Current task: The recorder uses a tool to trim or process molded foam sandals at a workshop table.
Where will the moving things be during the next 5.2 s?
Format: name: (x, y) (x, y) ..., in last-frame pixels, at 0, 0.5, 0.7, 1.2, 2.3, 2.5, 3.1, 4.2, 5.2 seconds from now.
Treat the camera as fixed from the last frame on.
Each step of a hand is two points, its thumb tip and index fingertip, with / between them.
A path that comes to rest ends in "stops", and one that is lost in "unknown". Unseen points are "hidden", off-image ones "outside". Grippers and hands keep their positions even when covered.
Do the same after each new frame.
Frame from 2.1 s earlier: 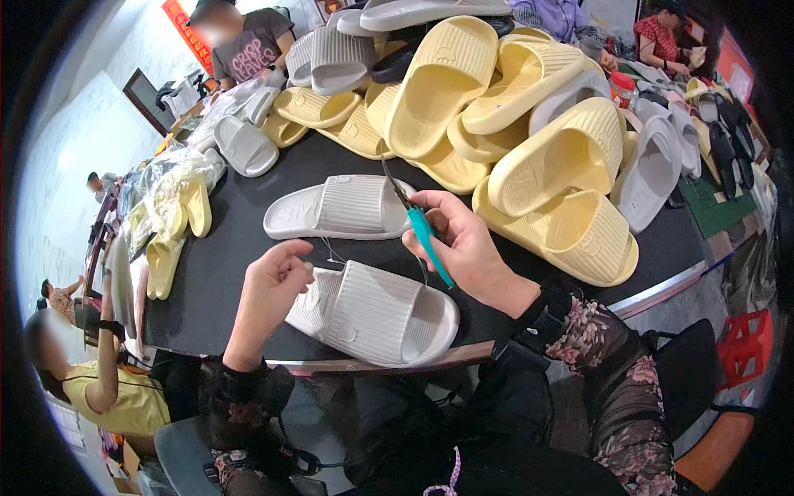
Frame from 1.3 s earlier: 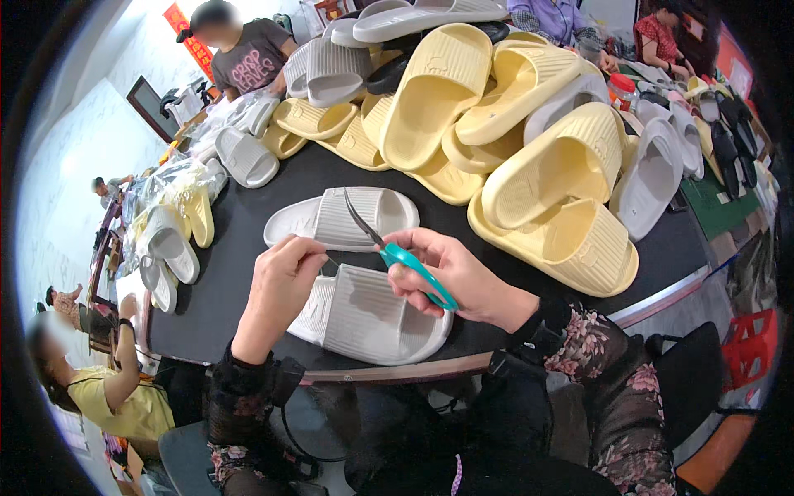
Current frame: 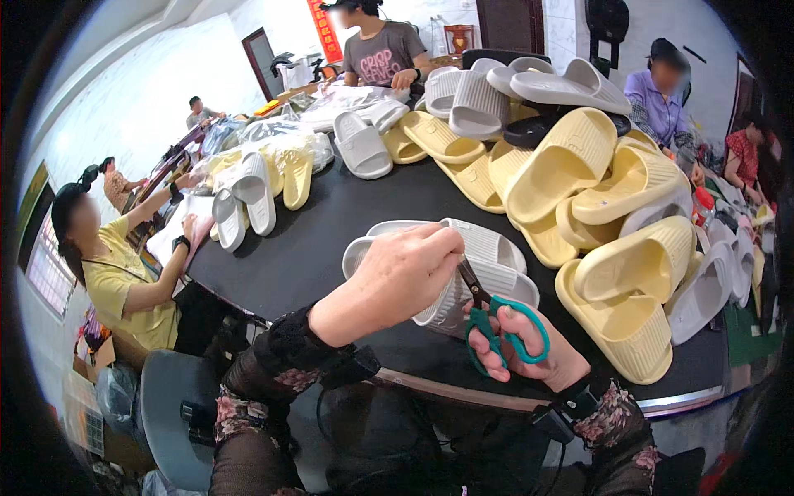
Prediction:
teal-handled scissors: (485, 306) (487, 313) (484, 311) (486, 310) (482, 316) (478, 314) (490, 312) (476, 319) (510, 285)
gray foam sandal: (457, 298) (451, 300) (444, 298) (447, 296) (449, 298) (448, 297) (450, 307) (438, 300) (423, 308)
thin clear string: hidden hidden hidden hidden (444, 253) (446, 256) hidden (440, 272) (342, 228)
left hand: (452, 254)/(454, 248) (437, 251)/(435, 245) (435, 251)/(432, 245) (438, 253)/(436, 249) (437, 237)/(438, 230) (437, 242)/(439, 236) (451, 263)/(456, 259) (431, 263)/(436, 257) (302, 205)/(311, 197)
right hand: (499, 304)/(469, 312) (500, 312)/(475, 314) (500, 313)/(471, 313) (512, 317)/(472, 307) (493, 316)/(471, 337) (491, 316)/(463, 327) (500, 316)/(478, 315) (483, 327)/(467, 338) (504, 292)/(491, 286)

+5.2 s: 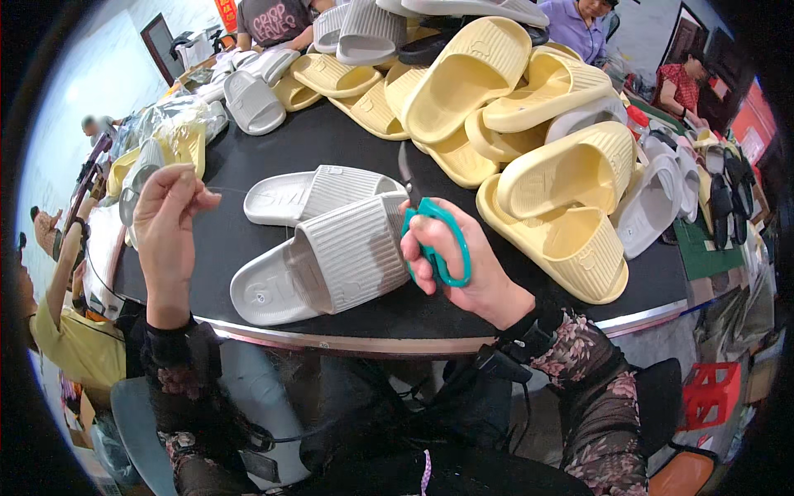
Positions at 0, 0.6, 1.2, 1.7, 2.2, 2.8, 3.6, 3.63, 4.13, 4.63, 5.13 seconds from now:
teal-handled scissors: (419, 213) (420, 213) (419, 209) (425, 205) (417, 217) (428, 210) (409, 214) (408, 214) (403, 220) (405, 232) (404, 234)
gray foam sandal: (333, 258) (326, 263) (326, 263) (326, 263) (326, 263) (330, 275) (295, 292) (296, 289) (330, 176) (336, 200) (337, 192)
gray foam sandal: (325, 195) (325, 195) (325, 195) (325, 195) (325, 195) (325, 195) (315, 213) (315, 210) (327, 99) (318, 122) (308, 121)
left hand: (177, 177)/(186, 166) (130, 149)/(137, 136) (186, 334)/(189, 331) (296, 406)/(297, 400) (232, 354)/(231, 343) (335, 284)/(301, 217) (285, 254)/(292, 214) (287, 250)/(296, 213) (295, 137)/(302, 116) (298, 170)/(295, 143) (294, 168)/(288, 139)
right hand: (413, 221)/(398, 218) (414, 219)/(407, 218) (424, 203)/(406, 206) (431, 203)/(409, 204) (416, 223)/(404, 217) (426, 219)/(415, 211) (405, 227)/(395, 219) (403, 227)/(393, 219) (395, 251)/(403, 212) (401, 261)/(409, 222) (404, 264)/(413, 226)

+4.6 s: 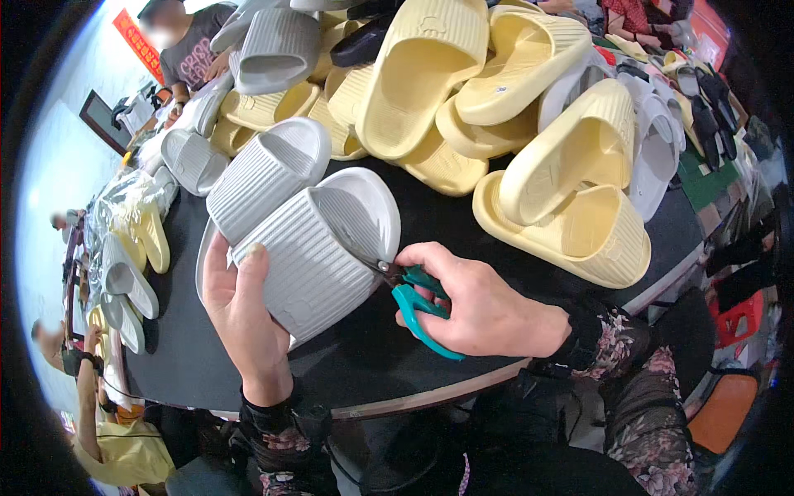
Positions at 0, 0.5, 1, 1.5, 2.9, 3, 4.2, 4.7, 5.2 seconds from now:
teal-handled scissors: (402, 280) (402, 282) (404, 277) (406, 271) (408, 252) (408, 252) (426, 229) (418, 223) (413, 234)
gray foam sandal: (313, 258) (310, 248) (318, 259) (326, 262) (330, 277) (330, 280) (328, 297) (324, 298) (334, 268)
gray foam sandal: (258, 184) (247, 185) (260, 183) (269, 181) (279, 190) (283, 192) (307, 182) (298, 187) (292, 187)
left hand: (257, 249)/(243, 213) (251, 249)/(234, 210) (264, 256)/(241, 215) (282, 260)/(251, 219) (265, 251)/(270, 241) (264, 252)/(271, 245) (277, 277)/(287, 258) (278, 279)/(285, 260) (263, 263)/(253, 245)

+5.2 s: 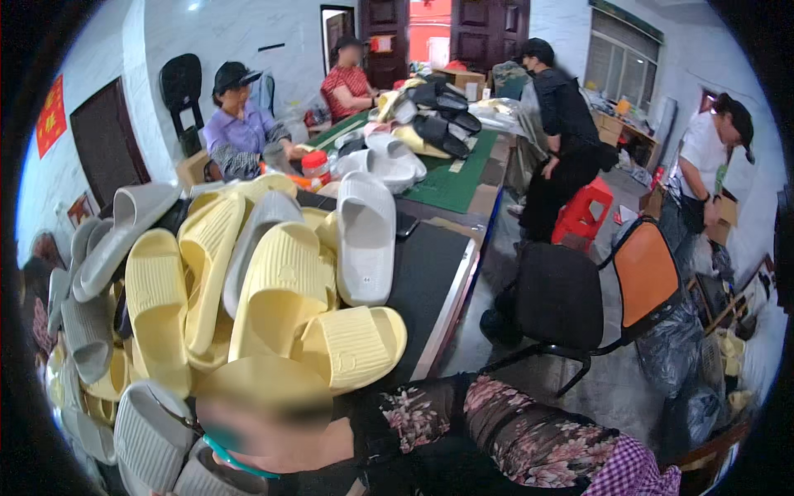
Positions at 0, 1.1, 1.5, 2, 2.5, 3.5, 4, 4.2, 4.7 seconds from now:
teal-handled scissors: (213, 441) (215, 423) (218, 419) (220, 429) (227, 468) (247, 459) (239, 466) stops
gray foam sandal: (217, 477) (237, 471) (242, 477) (172, 477) (226, 324) (233, 252) stops
gray foam sandal: (153, 436) (166, 424) (169, 426) (101, 424) (162, 226) (169, 228) stops
left hand: (169, 494)/(159, 485) (196, 481)/(175, 456) (200, 480)/(179, 453) (129, 487)/(110, 458) (159, 298)/(151, 261) (395, 358)/(401, 337) (513, 481)/(509, 480) (510, 495)/(505, 492) (509, 443)/(495, 441)
right hand: (218, 449)/(200, 417) (219, 433)/(205, 406) (223, 437)/(210, 405) (221, 441)/(214, 420) (237, 477)/(220, 457) (256, 476)/(236, 451) stops

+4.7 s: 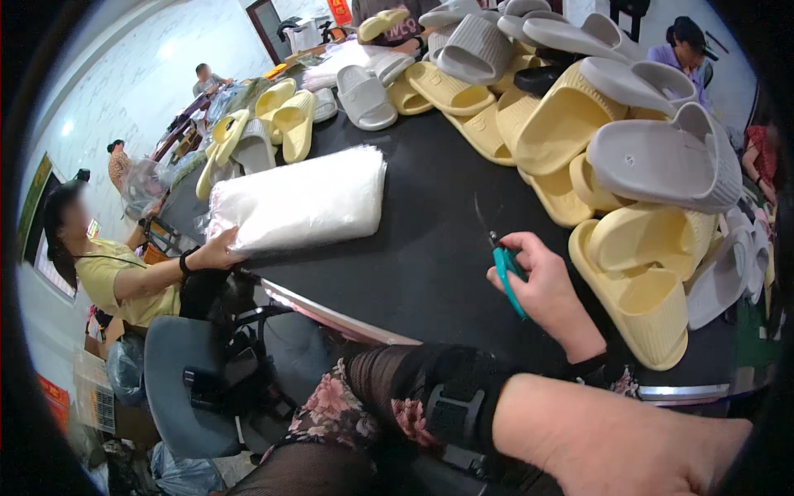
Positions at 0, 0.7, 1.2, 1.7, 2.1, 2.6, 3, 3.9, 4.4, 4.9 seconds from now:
teal-handled scissors: (501, 254) (504, 256) (501, 258) (491, 264) (496, 265) (506, 263) (491, 265) (431, 275) hidden hidden
bundle of clear plastic bags: (298, 201) (298, 201) (299, 197) (291, 194) (285, 206) (309, 236) (409, 237) (648, 283) (652, 333) (677, 348)
left hand: outside/(658, 495) (272, 248)/(284, 253) (261, 219)/(276, 223) (262, 209)/(269, 204) (256, 227)/(262, 218) (257, 254)/(262, 245) (279, 239)/(305, 215) (577, 334)/(628, 261) (612, 330)/(607, 329) (652, 326)/(675, 276)
right hand: (494, 273)/(505, 247) (503, 273)/(508, 244) (502, 273)/(507, 245) (500, 282)/(500, 247) (516, 277)/(513, 246) (524, 275)/(519, 246) (521, 306)/(541, 253) (662, 431)/(663, 352) (646, 466)/(660, 380) (674, 420)/(667, 373)

